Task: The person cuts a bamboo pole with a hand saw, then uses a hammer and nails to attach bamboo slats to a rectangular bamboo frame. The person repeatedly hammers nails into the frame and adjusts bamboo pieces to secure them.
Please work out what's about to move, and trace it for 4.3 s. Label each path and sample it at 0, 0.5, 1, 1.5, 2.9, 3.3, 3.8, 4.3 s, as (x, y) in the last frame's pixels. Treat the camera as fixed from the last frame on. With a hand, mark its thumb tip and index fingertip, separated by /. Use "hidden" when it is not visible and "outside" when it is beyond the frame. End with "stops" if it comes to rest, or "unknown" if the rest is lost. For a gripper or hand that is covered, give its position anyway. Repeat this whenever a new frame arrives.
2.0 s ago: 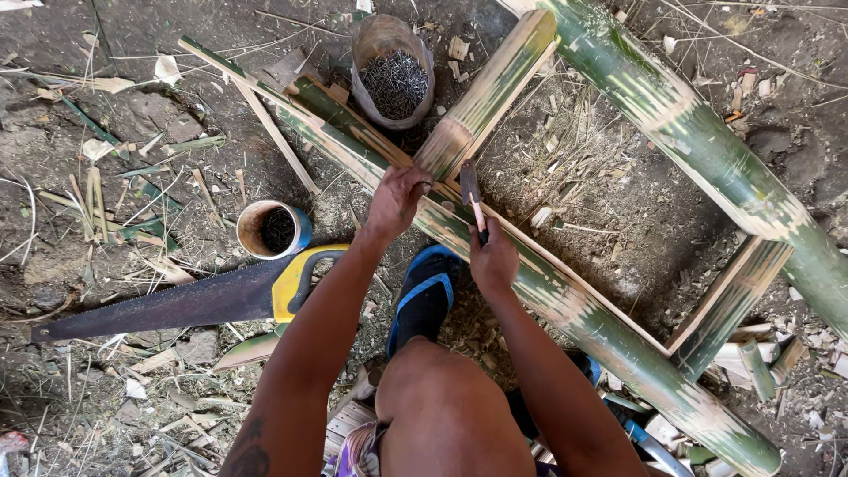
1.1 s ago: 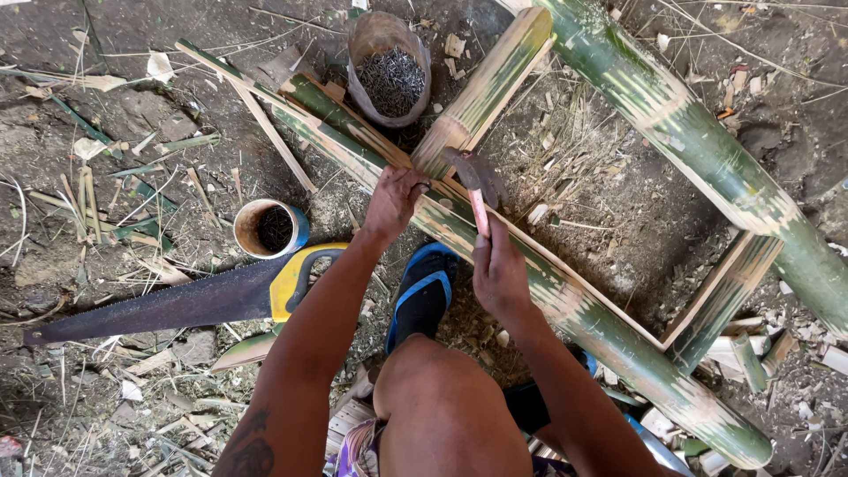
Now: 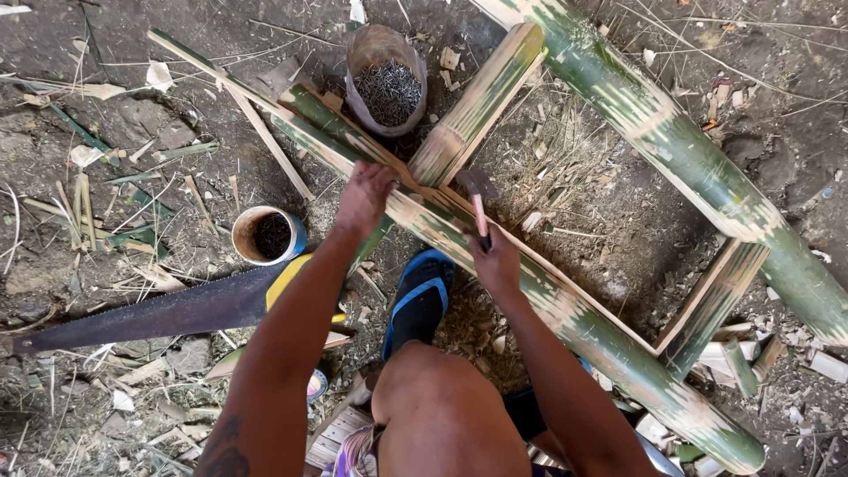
claw hammer with red and black handle: (480, 216) (448, 190) (453, 189) (452, 191) (456, 191) (472, 227) (459, 227) (488, 207)
long thin bamboo strip: (322, 143) (303, 151) (298, 114) (282, 106) (310, 124) (312, 121) (308, 122) (318, 124)
left hand: (396, 184)/(398, 181) (354, 176)/(360, 166) (353, 161)/(362, 152) (277, 230)/(279, 235) (422, 202)/(423, 194) (424, 201)/(423, 195) (425, 203)/(424, 196) (426, 203)/(431, 202)
right hand: (467, 236)/(476, 228) (433, 206)/(439, 209) (434, 207)/(441, 215) (433, 204)/(444, 209) (445, 204)/(447, 208) (469, 249)/(473, 239) (460, 258)/(467, 250) (473, 227)/(473, 223)

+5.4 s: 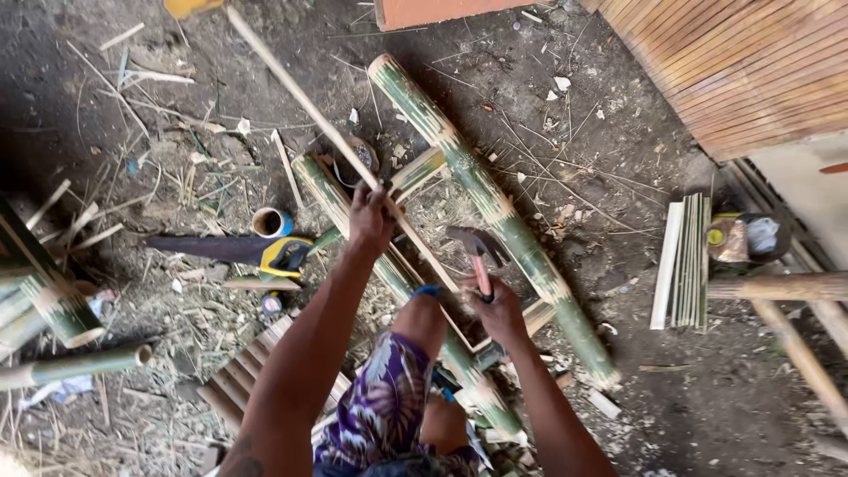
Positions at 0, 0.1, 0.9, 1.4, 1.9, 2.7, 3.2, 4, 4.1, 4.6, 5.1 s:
claw hammer with red and black handle: (482, 272) (500, 258) (450, 56) (451, 144) (467, 197) (458, 220) (471, 221) (431, 169) (427, 172) (432, 188) (432, 170)
long thin bamboo strip: (347, 152) (360, 135) (374, 144) (504, 250) (482, 215) (481, 231) (493, 238) stops
left hand: (379, 192)/(372, 180) (388, 176)/(385, 171) (375, 156)/(378, 173) (485, 211)/(485, 228) (495, 219)/(496, 229) (487, 238)/(491, 246) (493, 235)/(490, 246) (482, 227)/(483, 227) (483, 225)/(483, 228) (485, 225)/(483, 227) (481, 166)/(452, 195)
right hand: (466, 293)/(466, 283) (486, 282)/(486, 273) (462, 81)/(452, 74) (473, 143)/(456, 144) (480, 185)/(468, 193) (467, 213)/(463, 214) (471, 208)/(472, 213) (434, 166)/(431, 158) (431, 169)/(427, 165) (439, 186)/(432, 187) (436, 162)/(426, 172)

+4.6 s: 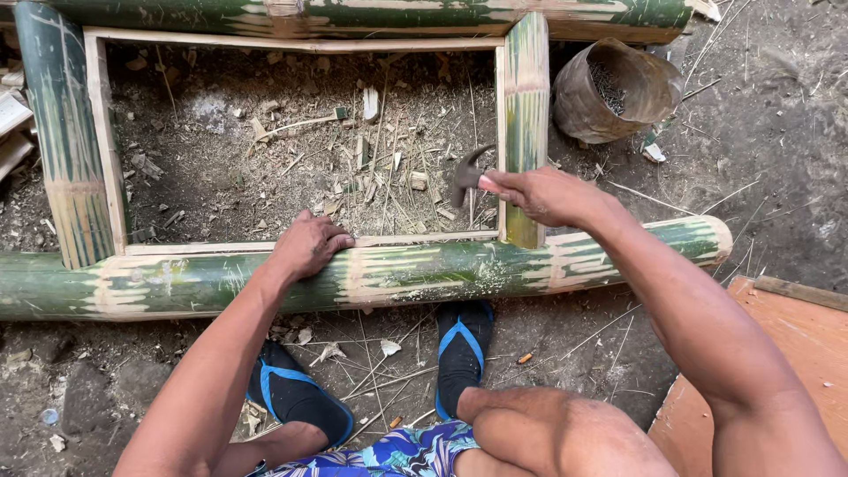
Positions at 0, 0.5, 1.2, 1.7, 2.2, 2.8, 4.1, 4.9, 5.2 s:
claw hammer with red and black handle: (492, 184) (523, 207) (533, 239) (535, 182) (527, 110) (518, 123) (511, 203) (264, 188) (140, 229)
left hand: (351, 240)/(349, 237) (466, 300)/(448, 215) (467, 302)/(443, 226) (472, 302)/(446, 226) (473, 304)/(444, 227) (470, 304)/(445, 226) (470, 308)/(442, 234) (249, 326)/(230, 235) (252, 325)/(233, 247)
right hand: (492, 197)/(488, 189) (535, 223)/(526, 194) (545, 254)/(536, 229) (546, 194)/(544, 196) (523, 140)/(531, 155) (521, 152)/(531, 159) (517, 198)/(520, 198) (282, 198)/(295, 190) (148, 235)/(156, 223)

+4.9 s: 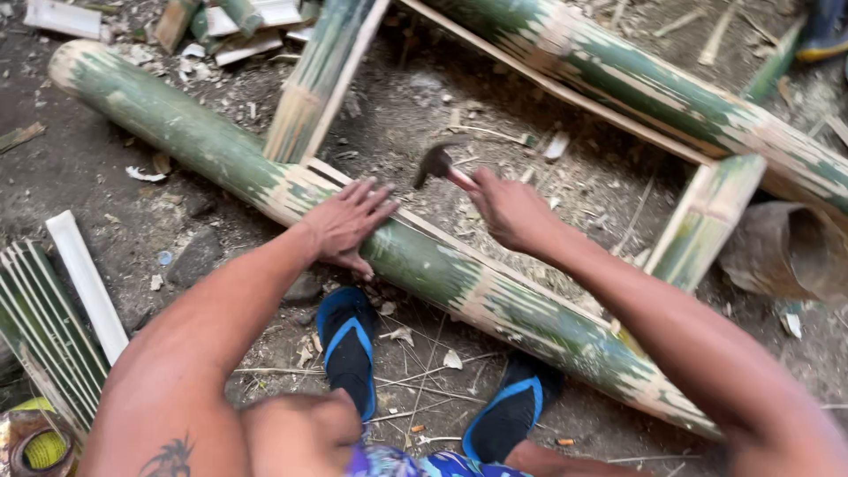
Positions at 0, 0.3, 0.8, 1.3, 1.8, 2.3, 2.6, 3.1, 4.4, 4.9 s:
claw hammer with red and black handle: (460, 178) (347, 158) (404, 132) (406, 88) (356, 155) (399, 111) (392, 133) (443, 89) (449, 169) (499, 120)
long thin bamboo strip: (457, 246) (443, 234) (431, 232) (431, 229) (433, 229) (432, 230) (434, 231) (439, 233) (442, 233) (444, 237)
left hand: (369, 280)/(396, 197) (371, 280)/(386, 206) (370, 278)/(393, 201) (371, 276)/(393, 200) (369, 276)/(391, 202) (370, 276)/(391, 199) (366, 276)/(391, 202) (369, 279)/(393, 206) (349, 250)/(351, 175) (351, 257)/(352, 180)
right hand: (472, 194)/(480, 191) (352, 167)/(359, 159) (404, 144)/(400, 148) (405, 105)/(408, 112) (369, 162)/(375, 158) (399, 118)/(397, 123) (400, 128)/(403, 139) (442, 93)/(438, 109) (463, 175)/(458, 183) (500, 124)/(495, 146)

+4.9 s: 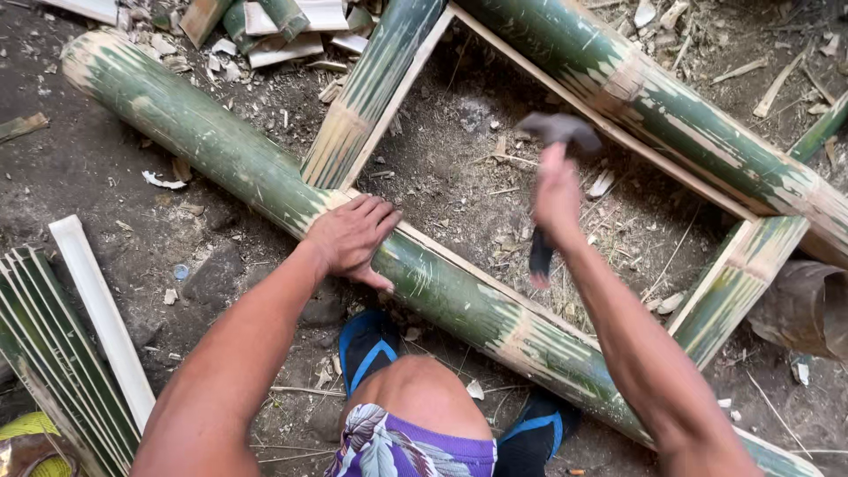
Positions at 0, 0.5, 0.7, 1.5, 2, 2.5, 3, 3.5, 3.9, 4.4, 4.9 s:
claw hammer with red and black handle: (553, 162) (495, 213) (474, 229) (584, 219) (543, 264) (597, 218) (555, 248) (627, 283) (666, 274) (617, 313) (669, 279)
left hand: (390, 295)/(393, 211) (385, 302)/(394, 221) (387, 293)/(393, 210) (449, 337)/(457, 252) (453, 332)/(462, 249) (447, 339)/(459, 255) (454, 333)/(466, 252) (509, 370)/(522, 289) (508, 370)/(527, 290) (507, 371)/(524, 290) (505, 374)/(521, 294)
right hand: (554, 168)/(544, 186) (497, 218)/(500, 233) (481, 225)/(478, 232) (577, 223)/(572, 235) (545, 255)/(550, 269) (581, 215)/(574, 228) (564, 248)/(562, 252) (635, 289)/(626, 292) (653, 274)/(638, 285) (621, 308)/(620, 318) (656, 277)/(643, 291)

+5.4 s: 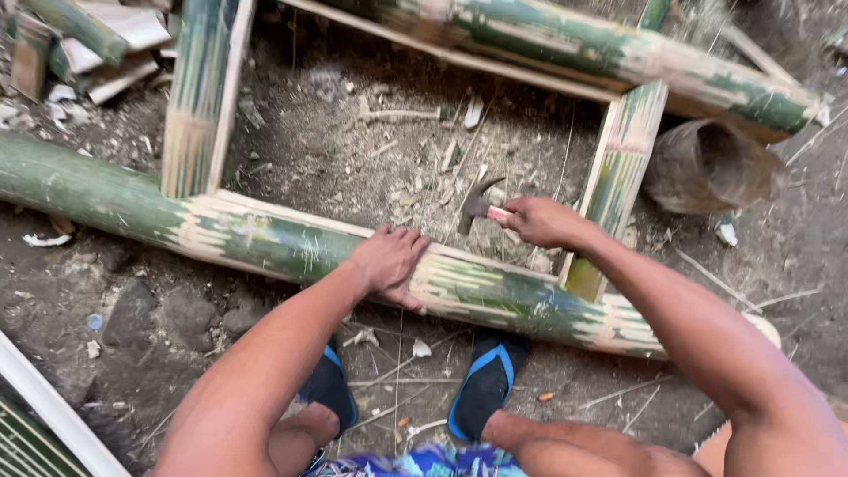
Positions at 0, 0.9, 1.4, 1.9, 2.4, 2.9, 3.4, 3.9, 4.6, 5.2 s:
claw hammer with red and black handle: (500, 215) outside hidden outside outside (381, 114) (366, 116) stops

